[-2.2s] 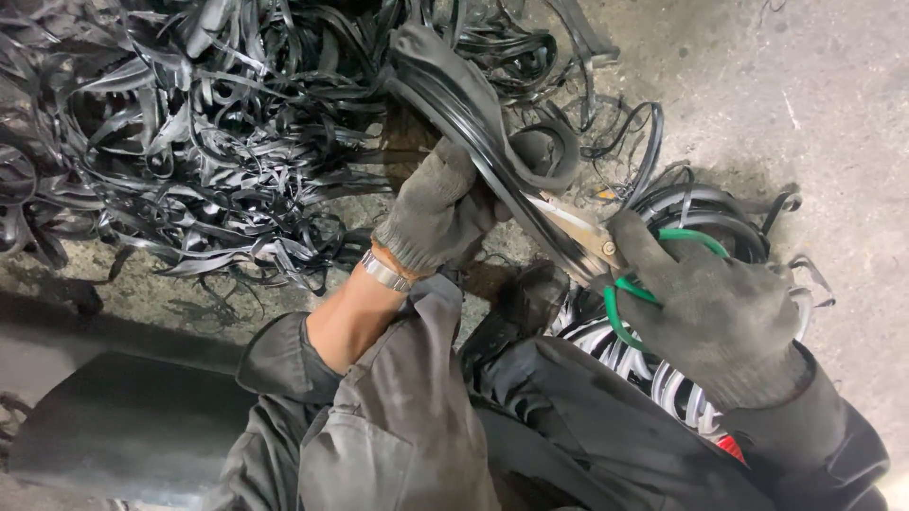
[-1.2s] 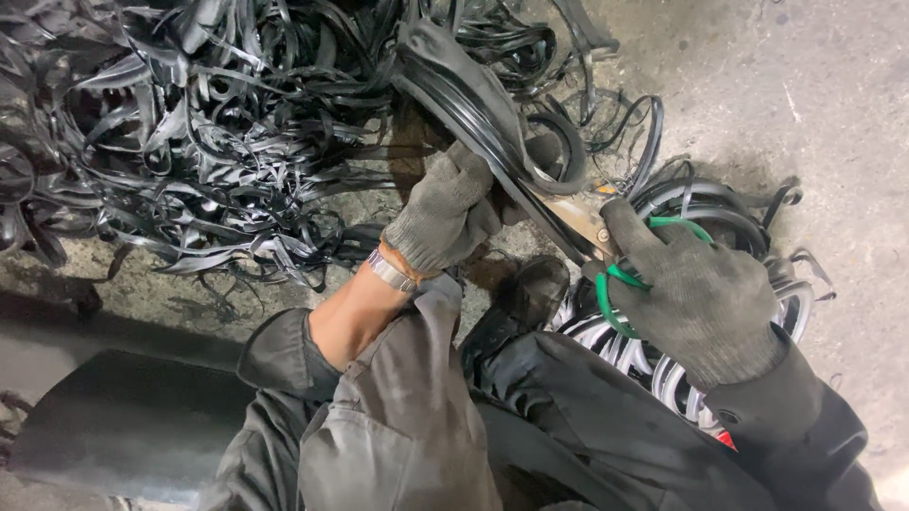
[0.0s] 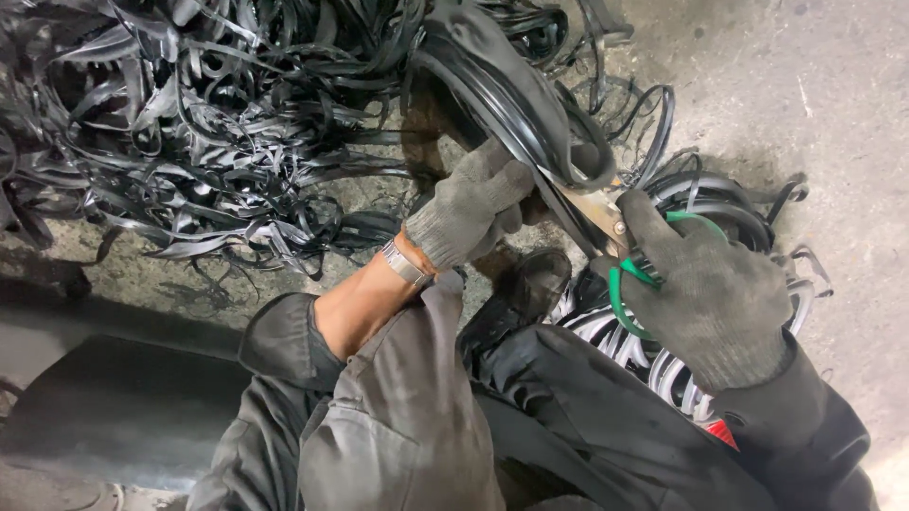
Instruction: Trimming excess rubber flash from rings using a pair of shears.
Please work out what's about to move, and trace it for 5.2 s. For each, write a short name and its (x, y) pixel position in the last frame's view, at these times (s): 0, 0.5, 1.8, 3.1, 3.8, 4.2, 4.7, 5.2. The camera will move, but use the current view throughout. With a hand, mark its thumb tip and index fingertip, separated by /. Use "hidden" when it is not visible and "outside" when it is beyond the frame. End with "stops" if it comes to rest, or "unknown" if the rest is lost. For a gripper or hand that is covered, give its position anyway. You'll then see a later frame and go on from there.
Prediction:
black rubber ring: (520, 139) (517, 139) (527, 144) (484, 114) (491, 115) (498, 119) (513, 122) (518, 126)
left hand: (530, 164)/(552, 149) (550, 184)/(561, 172) (566, 222)/(554, 219) (459, 106)/(489, 80) (491, 130)/(524, 99) (511, 143)/(533, 121) (537, 160)/(546, 155) (556, 183)/(555, 177)
right hand: (596, 268)/(628, 201) (603, 270)/(632, 194) (603, 276)/(634, 196) (586, 286)/(624, 192) (595, 268)/(615, 194) stops

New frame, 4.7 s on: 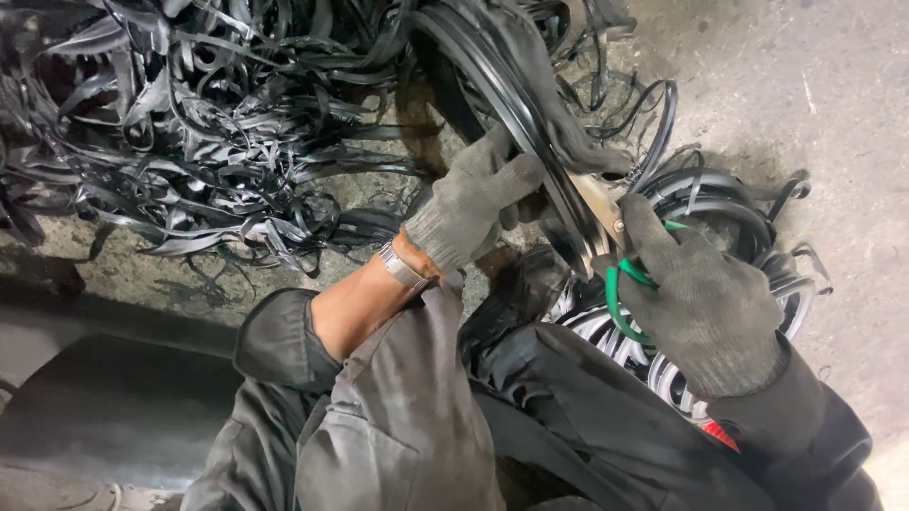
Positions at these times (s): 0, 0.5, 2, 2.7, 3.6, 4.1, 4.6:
black rubber ring: (517, 119) (522, 123) (473, 112) (482, 110) (483, 112) (493, 104) (502, 105)
left hand: (541, 159)/(550, 153) (560, 183)/(558, 176) (468, 139)/(493, 113) (490, 129)/(528, 105) (507, 146)/(537, 119) (522, 141)/(543, 117) (517, 134)/(536, 118)
right hand: (602, 276)/(630, 196) (602, 272)/(636, 195) (594, 277)/(619, 200) (591, 258)/(618, 194) stops

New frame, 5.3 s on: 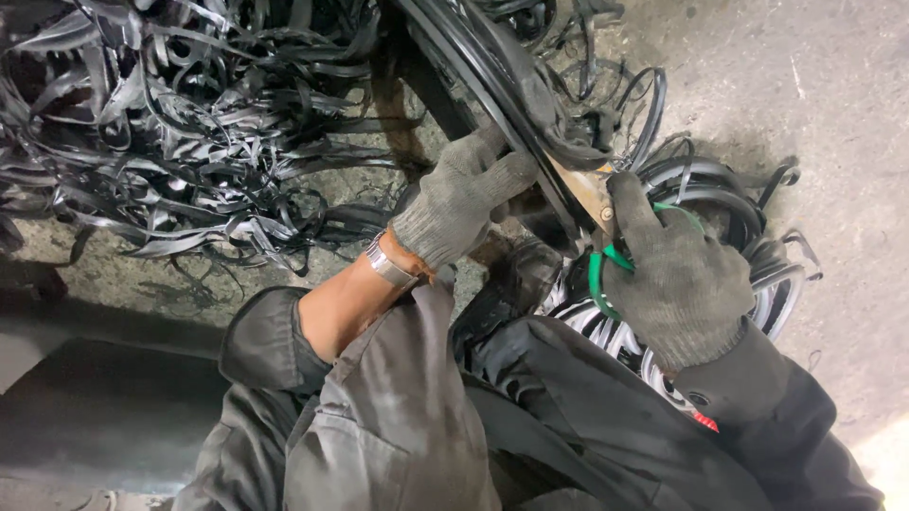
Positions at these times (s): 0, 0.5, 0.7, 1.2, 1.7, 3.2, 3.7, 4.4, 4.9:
green-handled shears: (608, 221) (610, 214) (609, 215) (608, 217) (608, 216) (588, 234) (581, 233) (584, 225) (583, 222)
black rubber ring: (503, 108) (512, 115) (513, 118) (518, 127) (524, 129) (471, 148) (451, 106) (458, 105) (462, 107)
left hand: (535, 162)/(542, 144) (550, 180)/(558, 165) (553, 183)/(557, 171) (560, 214)/(571, 202) (564, 224)/(563, 212) (442, 124)/(485, 91) (441, 123)/(478, 95) (487, 162)/(517, 122) (505, 184)/(509, 167)
right hand: (606, 259)/(622, 177) (616, 245)/(622, 171) (609, 246)/(621, 172) (608, 259)/(620, 173) (612, 244)/(621, 170) (604, 278)/(605, 189) (584, 278)/(595, 196) (567, 269)/(592, 186) (575, 260)/(597, 184)

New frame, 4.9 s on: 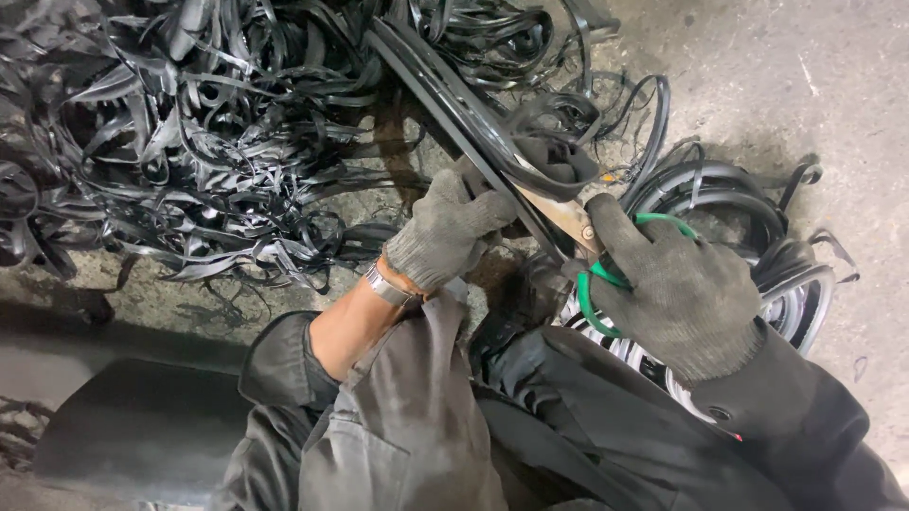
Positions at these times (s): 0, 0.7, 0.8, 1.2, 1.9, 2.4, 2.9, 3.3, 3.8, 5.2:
green-handled shears: (589, 238) (595, 231) (594, 230) (588, 239) (600, 256) (602, 246) (603, 243) (600, 248) (627, 206) (565, 238)
black rubber ring: (466, 136) (480, 137) (477, 137) (475, 151) (474, 165) (480, 159) (484, 163) (484, 174) (508, 175) (432, 139)
left hand: (511, 206)/(516, 189) (540, 233)/(534, 206) (541, 236)/(544, 215) (521, 227)/(521, 193) (469, 181)/(497, 135) (499, 189)/(520, 148) (509, 207)/(526, 160) (520, 221)/(537, 178) (521, 222)/(543, 169) (435, 176)/(466, 118)
right hand: (584, 276)/(601, 201) (593, 275)/(602, 196) (593, 276)/(599, 195) (590, 279)/(593, 203) (595, 282)/(607, 210) (599, 280)/(613, 204) (626, 265)/(610, 194) (624, 269)/(610, 201) (605, 232)/(622, 181) (565, 273)/(576, 217)

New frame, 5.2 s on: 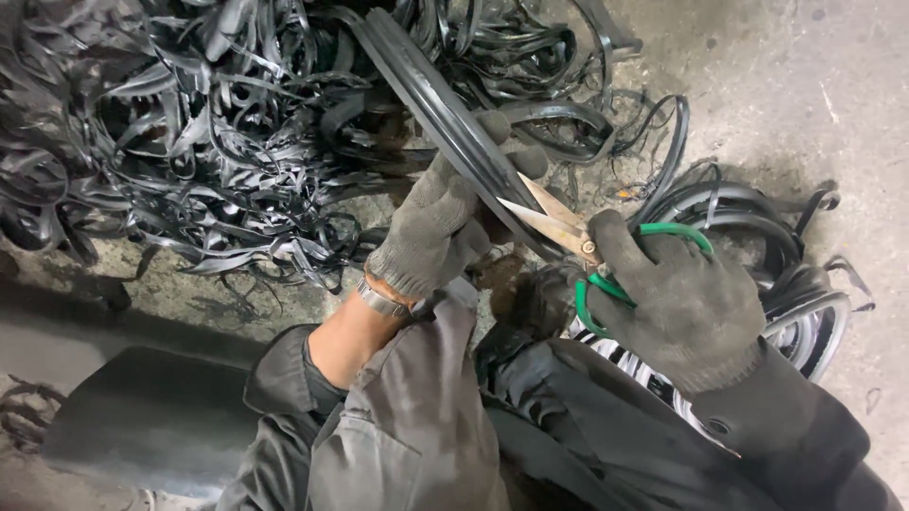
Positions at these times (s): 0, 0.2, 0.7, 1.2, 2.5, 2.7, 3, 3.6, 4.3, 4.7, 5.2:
green-handled shears: (589, 251) (588, 253) (588, 247) (591, 237) (599, 235) (595, 232) (598, 243) (605, 251) (601, 244) (603, 243) (629, 255)
black rubber ring: (463, 145) (462, 139) (476, 144) (485, 147) (504, 150) (501, 147) (496, 158) (466, 150) (490, 153) (492, 159) (471, 174)
left hand: (465, 183)/(498, 125) (469, 188)/(504, 140) (493, 194)/(518, 142) (502, 189)/(528, 146) (540, 220)/(563, 184) (542, 224)/(567, 196) (532, 210)/(553, 176) (447, 167)/(493, 131) (520, 205)/(535, 194) (535, 231)/(554, 183) (425, 193)/(487, 117)
right hand: (587, 287)/(602, 231) (585, 291)/(603, 227) (590, 289)/(601, 218) (588, 270)/(605, 205) (608, 267)/(611, 190) (600, 266)/(602, 190) (588, 276)/(598, 207) (593, 263)/(613, 207) (617, 277)/(622, 196) (615, 274)/(618, 197) (603, 267)/(640, 200)

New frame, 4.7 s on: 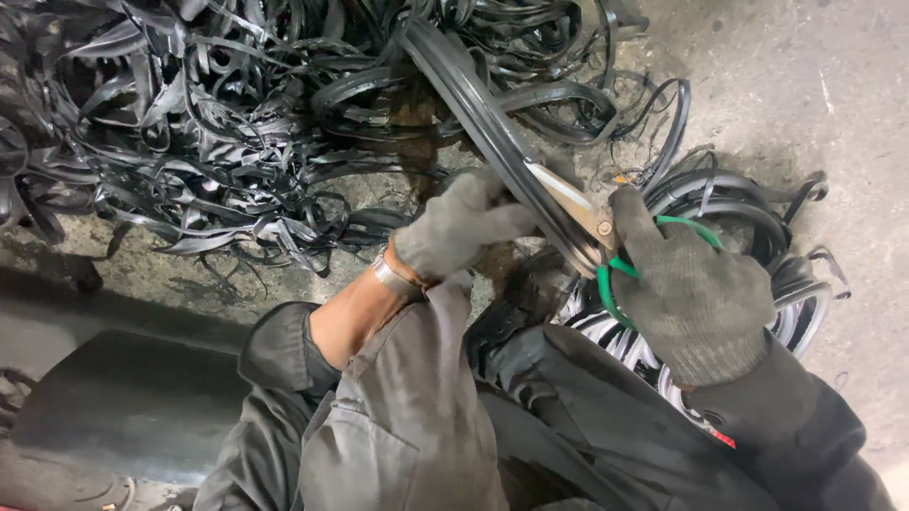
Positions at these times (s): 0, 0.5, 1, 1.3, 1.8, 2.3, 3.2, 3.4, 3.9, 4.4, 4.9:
green-handled shears: (606, 234) (634, 246) (606, 232) (605, 233) (605, 231) (606, 226) (611, 225) stops
black rubber ring: (494, 145) (479, 159) (460, 118) (461, 119) (473, 119) (481, 125) (486, 118) (491, 122) (494, 127) (492, 126) (503, 135)
left hand: (538, 220)/(557, 172) (433, 177)/(496, 100) (497, 171)/(521, 117) (508, 190)/(522, 164) (520, 194)/(541, 176) (533, 203)/(549, 177) (540, 204)/(559, 168) (554, 213)/(574, 163) (553, 228)/(563, 196) (550, 222)/(564, 183) (568, 243)/(580, 220)
right hand: (616, 265)/(624, 187) (606, 258)/(648, 190) (600, 255)/(621, 183) (610, 259)/(627, 178) (615, 256)/(630, 171) (627, 247)/(633, 178) (613, 251)/(631, 177) (623, 250)/(635, 178) (627, 239)/(633, 172) (608, 254)/(629, 173) (637, 249)/(645, 181)

